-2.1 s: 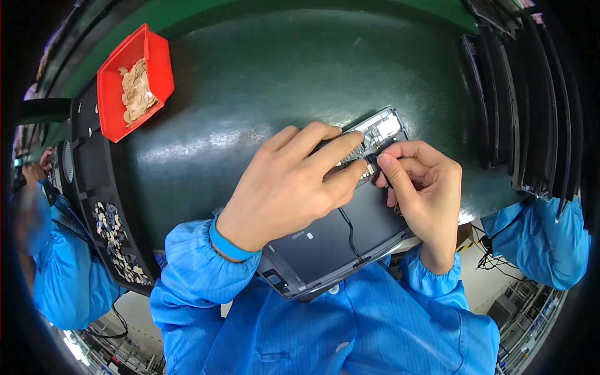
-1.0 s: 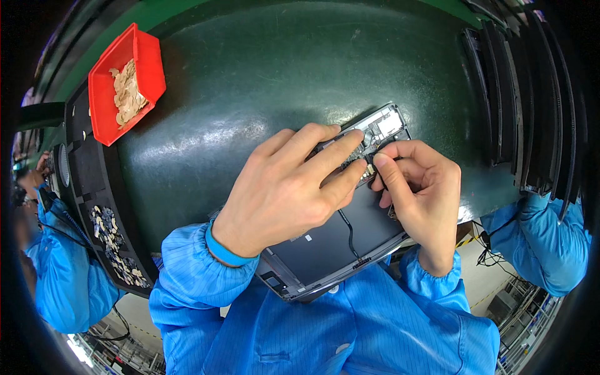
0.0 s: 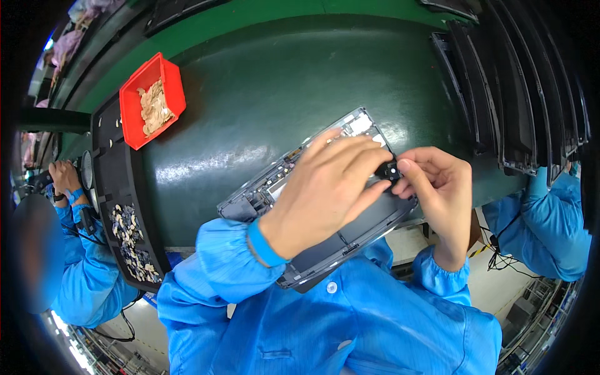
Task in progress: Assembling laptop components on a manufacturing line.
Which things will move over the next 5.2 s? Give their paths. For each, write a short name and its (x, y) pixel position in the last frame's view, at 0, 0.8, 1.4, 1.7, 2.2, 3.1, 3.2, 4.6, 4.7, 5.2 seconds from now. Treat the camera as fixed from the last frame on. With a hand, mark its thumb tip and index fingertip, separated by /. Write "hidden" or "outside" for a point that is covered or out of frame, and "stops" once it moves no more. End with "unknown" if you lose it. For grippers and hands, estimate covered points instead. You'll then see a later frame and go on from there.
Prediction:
open gray laptop chassis: (317, 199) (324, 196) (319, 193) (319, 193) (320, 193) (272, 150) (308, 13) (38, 129) stops
open gray laptop chassis: hidden hidden hidden hidden hidden outside outside (349, 98) (342, 102) (302, 140)
small black flex cable board: (390, 171) (387, 163) (387, 158) (386, 157) (388, 157) hidden hidden hidden hidden hidden
left hand: (379, 180)/(387, 152) (378, 177)/(385, 165) (377, 163)/(383, 151) (379, 164)/(383, 152) (381, 171)/(384, 156) (395, 207)/(380, 97) (380, 224)/(356, 97) (131, 192)/(128, 182) (129, 196)/(125, 185) (106, 191)/(106, 187)
right hand: (400, 161)/(397, 160) (400, 157)/(394, 151) (394, 166)/(391, 160) (393, 168)/(390, 161) (394, 167)/(390, 162) (405, 89)/(399, 85) (397, 11)/(399, 14) (446, 65)/(436, 61) (423, 87)/(413, 87) (354, 110)/(363, 78)

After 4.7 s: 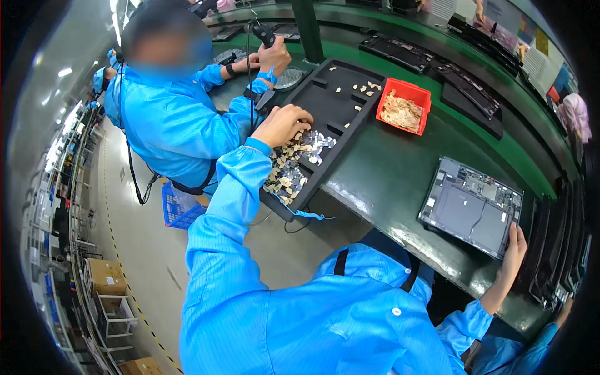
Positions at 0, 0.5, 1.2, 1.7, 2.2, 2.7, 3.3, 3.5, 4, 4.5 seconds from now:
small black flex cable board: hidden (296, 104) (416, 157) (433, 148) (434, 151) (431, 148) (443, 132) (441, 132) (445, 131) (441, 134)
left hand: (307, 129)/(309, 119) (305, 106)/(305, 104) (415, 140)/(417, 131) (410, 106)/(410, 94) (430, 128)/(430, 118) (430, 131)/(433, 134) (441, 121)/(443, 114) (439, 117)/(439, 113) (441, 120)/(442, 111) (423, 102)/(419, 98)
right hand: (514, 225)/(507, 224) (496, 206)/(505, 195) (414, 153)/(409, 145) (435, 153)/(428, 143) (439, 144)/(431, 135) (437, 143)/(428, 134) (448, 129)/(442, 118) (447, 129)/(440, 118) (450, 128)/(444, 120) (445, 134)/(440, 126)

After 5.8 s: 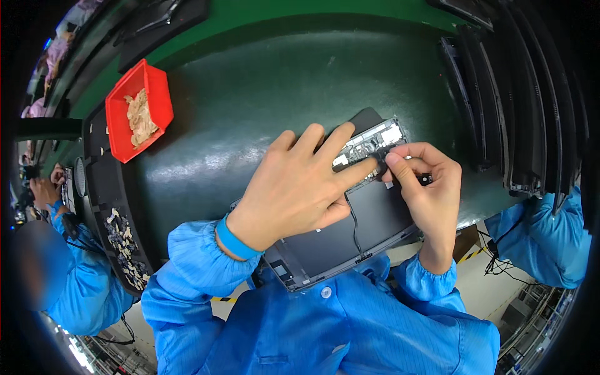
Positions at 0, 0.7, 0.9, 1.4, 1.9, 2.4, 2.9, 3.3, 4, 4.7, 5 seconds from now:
open gray laptop chassis: (333, 208) (332, 207) (333, 207) (333, 209) (334, 208) (348, 206) (328, 202) (339, 200) (341, 196) (258, 141) (124, 23)
small black flex cable board: (386, 157) (379, 172) (379, 172) (379, 173) (399, 179) (403, 176) (388, 164) (401, 175) (403, 171) hidden hidden
left hand: (329, 189)/(369, 164) (322, 199)/(361, 173) (323, 200)/(361, 173) (323, 200)/(360, 172) (334, 199)/(363, 167) (392, 189)/(399, 175) (374, 171)/(385, 164) (385, 188)/(396, 177) (397, 190)/(400, 168) (396, 222)/(403, 145) (265, 227)/(235, 187)
right hand: (389, 156)/(389, 155) (385, 169)/(386, 167) (384, 170)/(386, 168) (383, 169)/(383, 170) (413, 157)/(411, 157) (441, 155)/(433, 147) (418, 155)/(410, 152) (431, 159)/(420, 156) (410, 178)/(411, 165) (435, 74)/(426, 64) outside

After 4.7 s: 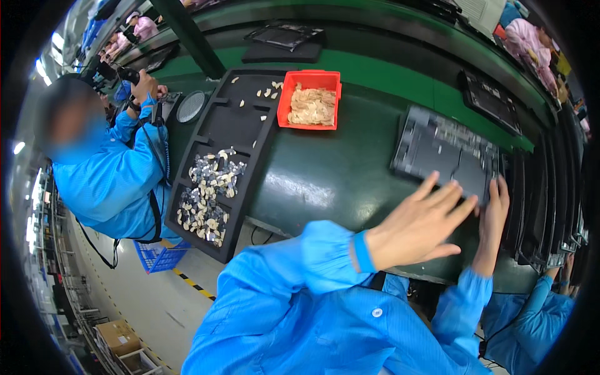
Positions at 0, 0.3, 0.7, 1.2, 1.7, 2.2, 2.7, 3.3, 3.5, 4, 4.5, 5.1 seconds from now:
open gray laptop chassis: (448, 155) (343, 39) stops
open gray laptop chassis: (490, 101) (489, 99) (476, 93) (475, 93) (430, 187) stops
small black flex cable board: hidden hidden hidden hidden (228, 154) (221, 135) (365, 197) (357, 198) (365, 200) (356, 151) (358, 168) (374, 144)
left hand: (450, 249)/(468, 198) (357, 231)/(353, 193) (361, 236)/(361, 214) (220, 157)/(218, 149) (231, 162)/(227, 151) (222, 140)/(223, 133) (354, 212)/(356, 194) (349, 194)/(346, 178) (354, 196)/(355, 184) (336, 142)/(341, 125) (350, 157)/(351, 151) (370, 147)/(372, 148)
right hand: (489, 175)/(485, 168) (456, 75)/(459, 80) (469, 88)/(476, 89) (510, 98)/(513, 98) (472, 194)/(491, 179) (335, 202)/(330, 200) (370, 207)/(366, 188) (366, 201)/(353, 190) (369, 200)/(356, 192) (361, 159)/(349, 145) (364, 173)/(351, 157) (377, 153)/(377, 132)

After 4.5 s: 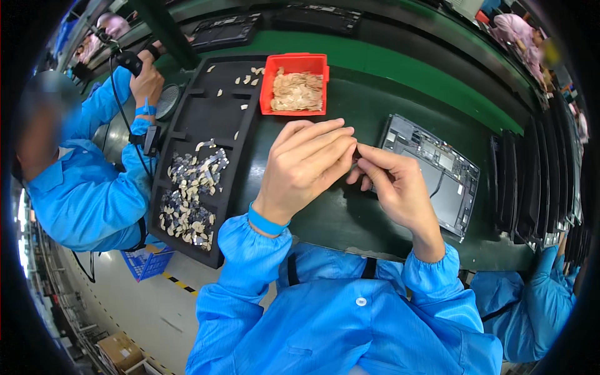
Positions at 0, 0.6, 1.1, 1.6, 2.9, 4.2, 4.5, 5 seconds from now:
open gray laptop chassis: (429, 176) (429, 176) (415, 206) (412, 211) hidden (414, 209) stops
small black flex cable board: (356, 156) (371, 129) (452, 204) (441, 195) hidden (443, 195) stops
left hand: (347, 145)/(349, 138) (368, 134)/(369, 134) (407, 196)/(426, 171) (416, 205)/(435, 191) unknown
right hand: (361, 161)/(347, 144) (376, 139)/(374, 117) (458, 200)/(456, 198) (447, 192)/(445, 193) unknown

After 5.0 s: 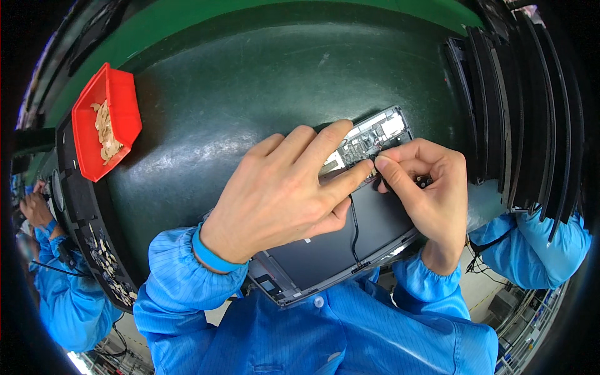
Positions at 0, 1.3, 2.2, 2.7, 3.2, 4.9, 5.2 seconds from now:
open gray laptop chassis: (324, 212) (354, 228) (354, 216) (328, 214) outside (64, 43) (64, 43)
small black flex cable board: (375, 164) (418, 169) (411, 171) hidden hidden hidden hidden
left hand: (330, 196)/(367, 166) (402, 184)/(412, 171) (398, 185)/(403, 174) (381, 235)/(390, 169) (392, 315)/(413, 197) unknown
right hand: (383, 160)/(382, 162) (445, 142)/(439, 131) (424, 159)/(413, 152) (396, 152)/(402, 154) outside unknown

